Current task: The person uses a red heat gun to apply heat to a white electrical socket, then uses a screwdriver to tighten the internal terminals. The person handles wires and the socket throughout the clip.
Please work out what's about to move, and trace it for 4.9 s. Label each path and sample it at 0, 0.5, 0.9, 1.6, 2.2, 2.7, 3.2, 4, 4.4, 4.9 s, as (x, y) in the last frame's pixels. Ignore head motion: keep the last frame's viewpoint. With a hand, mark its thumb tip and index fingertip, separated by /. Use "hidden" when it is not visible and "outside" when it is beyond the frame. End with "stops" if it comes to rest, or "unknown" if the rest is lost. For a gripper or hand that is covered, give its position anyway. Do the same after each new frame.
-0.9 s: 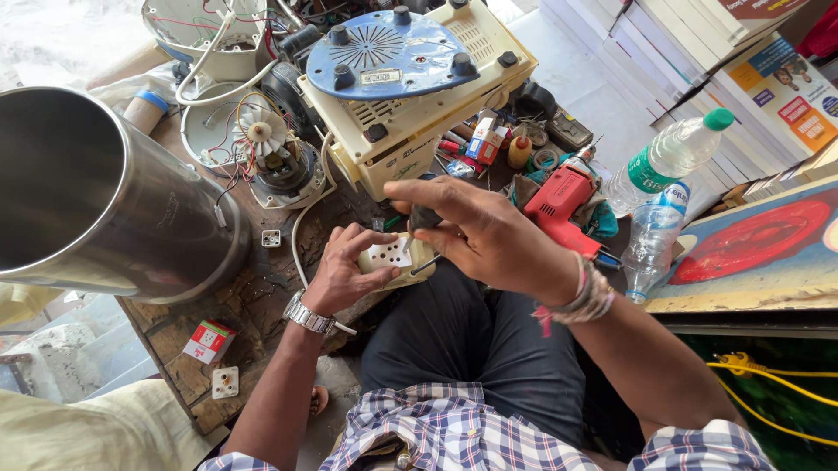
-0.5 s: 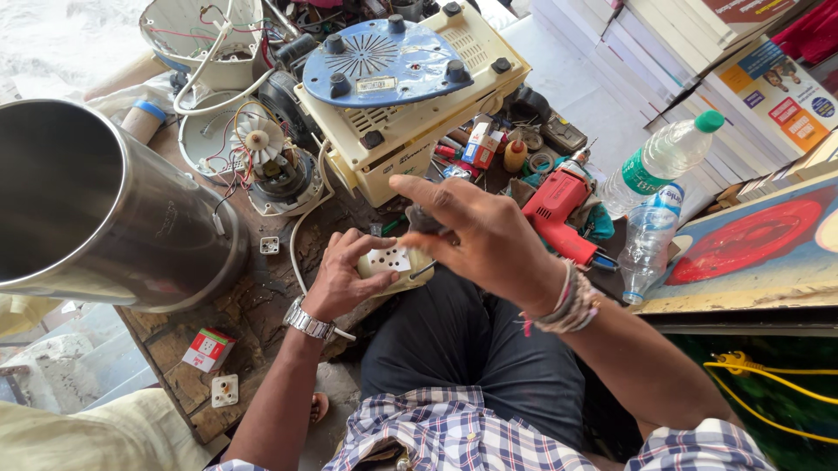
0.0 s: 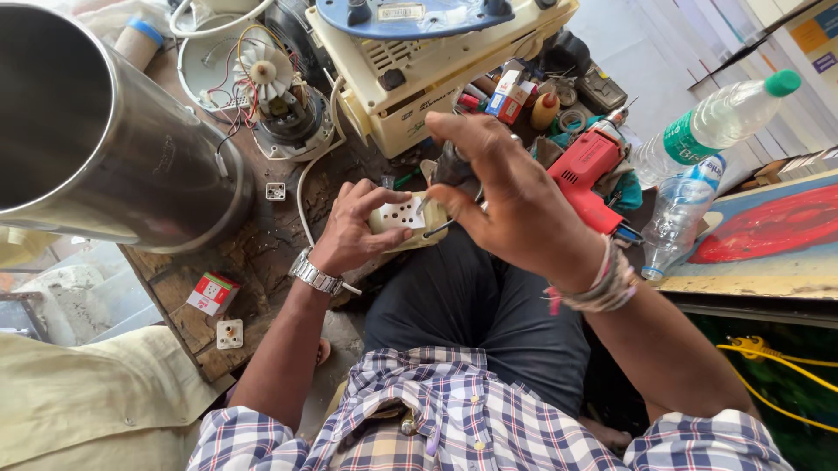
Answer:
black-handled screwdriver: (449, 170) (453, 161) (452, 166) (458, 180) (474, 172) (460, 178) (436, 177) (460, 177) (456, 185) (445, 196)
right hand: (435, 207)/(443, 127) (433, 188)/(437, 111) (431, 194)/(442, 115) (433, 201)/(443, 131) (445, 183)/(480, 121) (431, 190)/(457, 129) (424, 200)/(416, 131) (467, 187)/(462, 140) (460, 196)/(453, 160) (431, 221)/(427, 157)

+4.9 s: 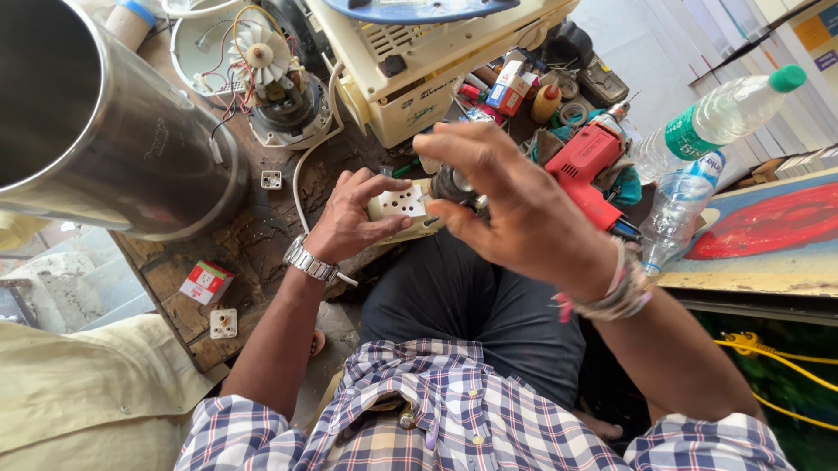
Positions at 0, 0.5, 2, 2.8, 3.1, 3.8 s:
black-handled screwdriver: (448, 184) (447, 163) (459, 159) (453, 172) (539, 136) hidden
cream box with white electrical socket: (406, 205) (404, 208) (409, 210) (406, 208) (401, 209) (388, 209)
left hand: (411, 225)/(406, 187) (408, 228)/(403, 189) (412, 233)/(411, 192) (409, 229)/(408, 190) (402, 230)/(399, 192) (386, 229)/(366, 181)
right hand: (433, 210)/(431, 143) (431, 191)/(434, 113) (452, 182)/(463, 116) (439, 195)/(449, 129) (536, 160)/(593, 103) (468, 163)/(480, 138)

